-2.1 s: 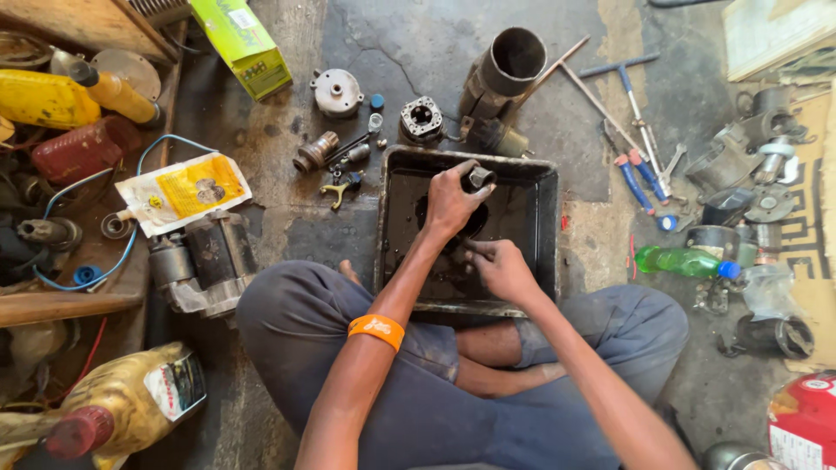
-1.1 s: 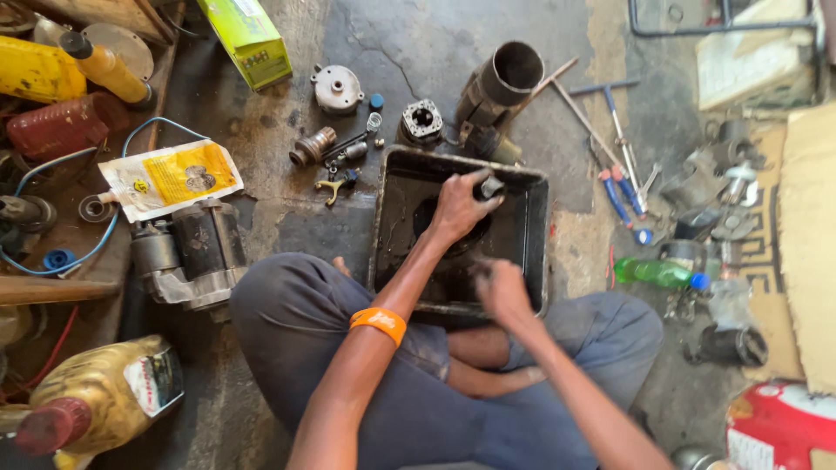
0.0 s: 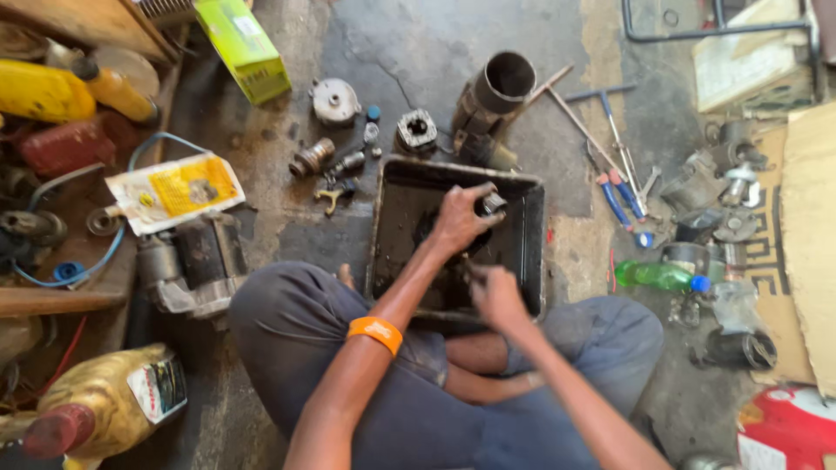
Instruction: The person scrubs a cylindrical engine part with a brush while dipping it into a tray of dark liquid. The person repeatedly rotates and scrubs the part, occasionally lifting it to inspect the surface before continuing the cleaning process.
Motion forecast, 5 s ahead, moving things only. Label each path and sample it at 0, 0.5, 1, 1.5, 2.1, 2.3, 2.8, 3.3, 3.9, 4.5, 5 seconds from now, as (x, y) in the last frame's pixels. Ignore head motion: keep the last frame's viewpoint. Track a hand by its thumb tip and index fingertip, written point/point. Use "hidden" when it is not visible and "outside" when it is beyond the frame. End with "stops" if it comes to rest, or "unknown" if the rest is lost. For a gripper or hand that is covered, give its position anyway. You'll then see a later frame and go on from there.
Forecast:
dark metal starter motor housing: (478, 222) (480, 228) (472, 200) (468, 212) (455, 207) (454, 206) (456, 208) (465, 202) (461, 203) (469, 206) (468, 203)
dirty toothbrush: (468, 270) (496, 263) (485, 254) (520, 286) (476, 263) (472, 268) (474, 247) (470, 239) (479, 243) (464, 239) (475, 232)
left hand: (498, 215)/(489, 183) (502, 220)/(501, 188) (462, 235)/(451, 179) (434, 228)/(453, 185) (443, 210)/(438, 184) (444, 209)/(437, 184) (452, 217)/(458, 195) stops
right hand: (489, 274)/(480, 268) (498, 266)/(495, 251) (493, 276)/(493, 257) (530, 310)/(526, 292) (491, 276)/(480, 259) (491, 276)/(481, 262) (479, 252)/(478, 249) (475, 254)/(473, 243) (490, 258)/(486, 256) (477, 246)/(476, 240) (473, 247)/(473, 241)

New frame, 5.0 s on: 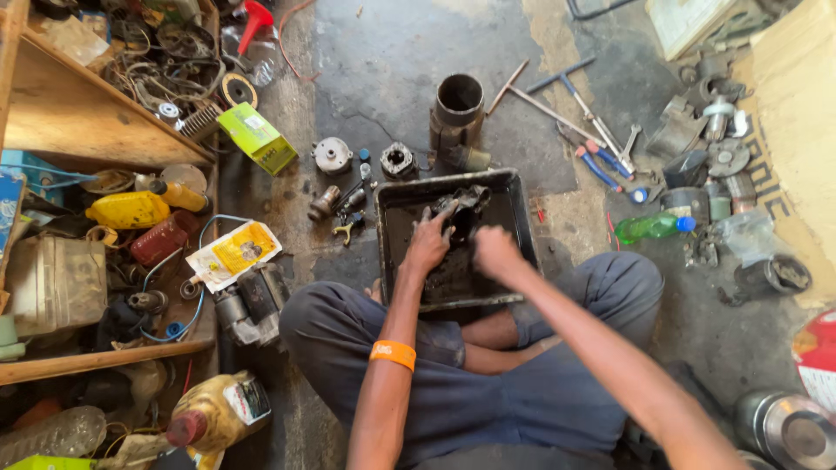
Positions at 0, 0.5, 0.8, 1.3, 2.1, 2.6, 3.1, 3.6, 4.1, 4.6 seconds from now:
dark metal starter motor housing: (460, 211) (457, 216) (443, 216) (442, 219) (452, 223) (448, 223) (447, 227) (451, 225) (450, 228) (448, 238)
dirty toothbrush: (474, 236) (464, 248) (495, 255) (485, 259) (509, 254) (478, 242) (465, 231) (468, 237) (469, 222) (463, 247)
left hand: (451, 231)/(453, 203) (446, 228)/(444, 202) (437, 225)/(411, 200) (445, 235)/(412, 199) (449, 230)/(420, 219) (442, 222)/(418, 217) (440, 219)/(427, 224) (445, 219)/(427, 221) (441, 219)/(428, 216) (443, 217)/(430, 215)
right hand: (475, 250)/(476, 245) (473, 255)/(471, 247) (509, 269)/(503, 256) (493, 272)/(488, 258) (513, 264)/(512, 250) (485, 248)/(479, 233) (473, 232)/(469, 227) (481, 235)/(479, 230) (478, 232)/(474, 227) (471, 251)/(475, 243)

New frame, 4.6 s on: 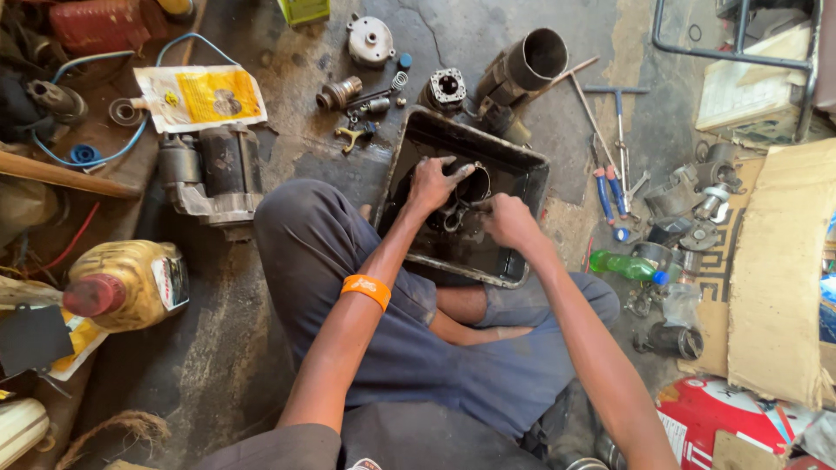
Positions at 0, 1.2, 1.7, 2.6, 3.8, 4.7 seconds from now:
dark metal starter motor housing: (462, 191) (457, 192) (460, 195) (464, 201) (454, 177) (446, 182)
dirty toothbrush: (475, 206) (459, 218) (486, 225) (488, 232) (483, 221) (479, 226)
left hand: (472, 168)/(452, 159) (483, 188)/(472, 168) (484, 192)/(474, 174) (447, 214)/(441, 189) (436, 177)/(416, 166) (449, 163)/(416, 148)
right hand: (484, 214)/(488, 207) (475, 229)/(473, 217) (487, 239)/(482, 226) (490, 242)/(488, 232) (492, 242)/(491, 227) (492, 241)/(487, 225)

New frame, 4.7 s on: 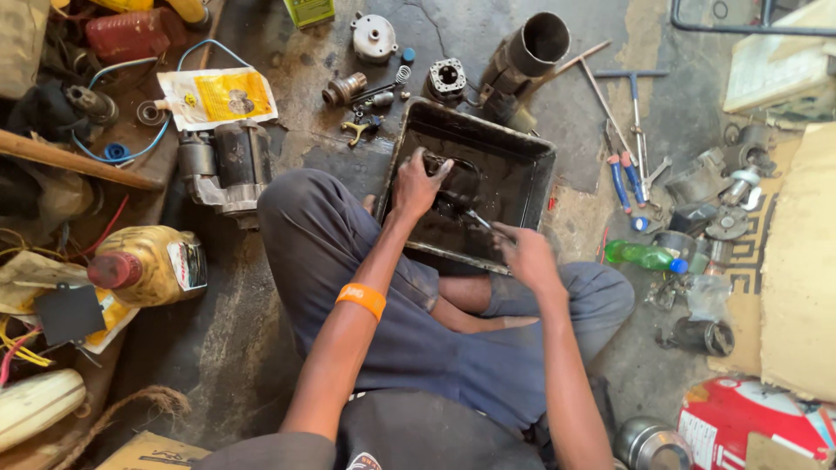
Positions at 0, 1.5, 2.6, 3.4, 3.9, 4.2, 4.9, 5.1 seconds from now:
dark metal starter motor housing: (453, 183) (451, 189) (452, 193) (447, 190) (454, 195) (458, 187) (457, 200) (453, 201)
dirty toothbrush: (485, 225) (475, 211) (471, 228) (466, 224) (449, 233) (473, 219) (487, 219) (481, 221)
left hand: (455, 163)/(424, 150) (467, 166)/(453, 161) (465, 166)/(458, 154) (459, 166)/(447, 157) (451, 164)/(426, 161) (449, 165)/(415, 162) (450, 171)/(424, 162) (447, 168)/(430, 166)
right hand: (498, 240)/(493, 224) (484, 223)/(481, 224) (479, 242)/(470, 216) (470, 240)/(463, 213) (462, 248)/(456, 228) (473, 243)/(478, 222) (484, 229)/(486, 206) (490, 238)/(489, 215)

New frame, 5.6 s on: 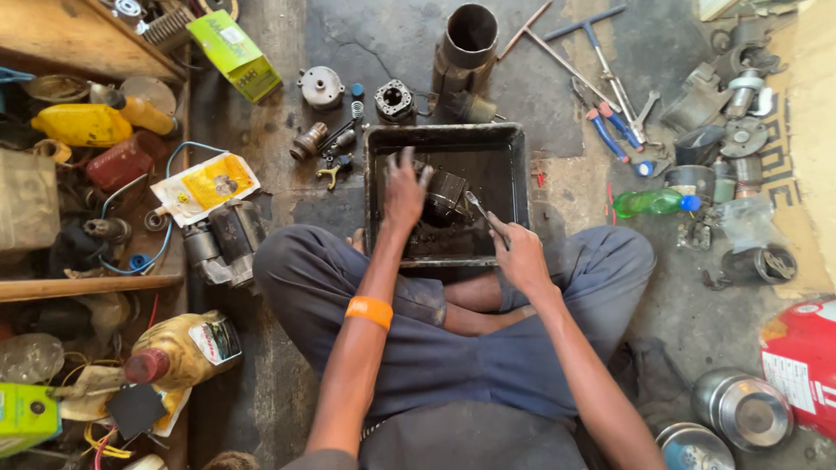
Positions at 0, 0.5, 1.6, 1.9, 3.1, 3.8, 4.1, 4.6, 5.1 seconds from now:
dark metal starter motor housing: (445, 196) (465, 198) (462, 199) (431, 185) (441, 200) (435, 198) (433, 195) (417, 176) (428, 164)
dirty toothbrush: (485, 214) (487, 207) (488, 204) (489, 184) (458, 213) (466, 207) (467, 221) (473, 214) (464, 171)
left hand: (436, 174)/(415, 147) (478, 218)/(470, 165) (471, 221)/(444, 176) (454, 202)/(415, 168) (453, 219)/(435, 176) (447, 223)/(424, 175) (443, 205)/(423, 180) (404, 176)/(381, 172) (424, 161)/(400, 171)
right hand: (491, 235)/(486, 214) (494, 228)/(491, 209) (497, 218)/(494, 202) (495, 198)/(492, 183) (472, 234)/(460, 214) (476, 226)/(466, 207) (476, 236)/(467, 215) (489, 231)/(484, 214) (471, 180)/(470, 168)

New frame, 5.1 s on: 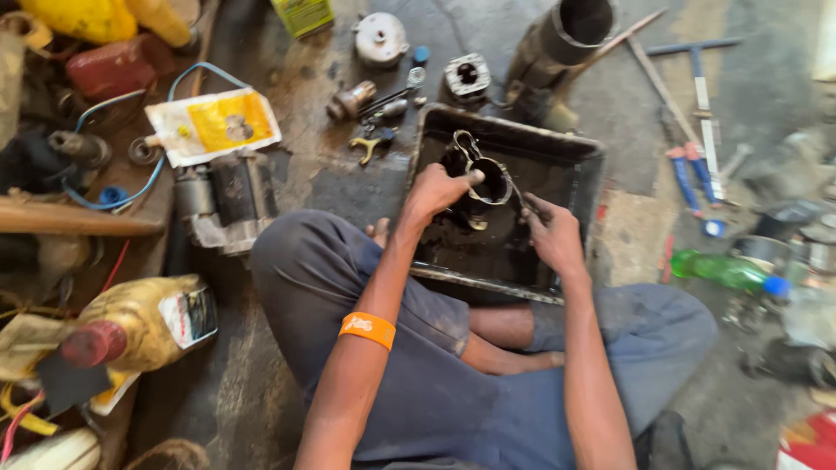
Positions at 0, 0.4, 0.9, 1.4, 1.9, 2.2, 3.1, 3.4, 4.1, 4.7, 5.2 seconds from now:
dark metal starter motor housing: (479, 178) (480, 155) (481, 150) (480, 155) (481, 163) (494, 164) (495, 162) (496, 162) (500, 156) stops
dirty toothbrush: (520, 197) (534, 194) (522, 205) (544, 188) (543, 197) (537, 195) (534, 211) (544, 214) (527, 202) (542, 201) (562, 215)
left hand: (478, 174)/(444, 176) (484, 163)/(444, 147) (489, 160)/(457, 149) (484, 151)/(452, 164) (482, 151)/(447, 166) (490, 147)/(458, 164) (488, 149)/(459, 164) (486, 151)/(460, 165) (485, 151)/(467, 162) (482, 152)/(475, 180) (483, 152)/(471, 162)
right hand: (526, 211)/(526, 194) (540, 208)/(534, 183) (533, 213)/(528, 193) (553, 206)/(548, 190) (568, 218)/(557, 198) (556, 208)/(546, 190) (549, 230)/(540, 209) (563, 238)/(556, 219) (548, 226)/(542, 210) (563, 224)/(550, 202) (577, 233)/(570, 215)

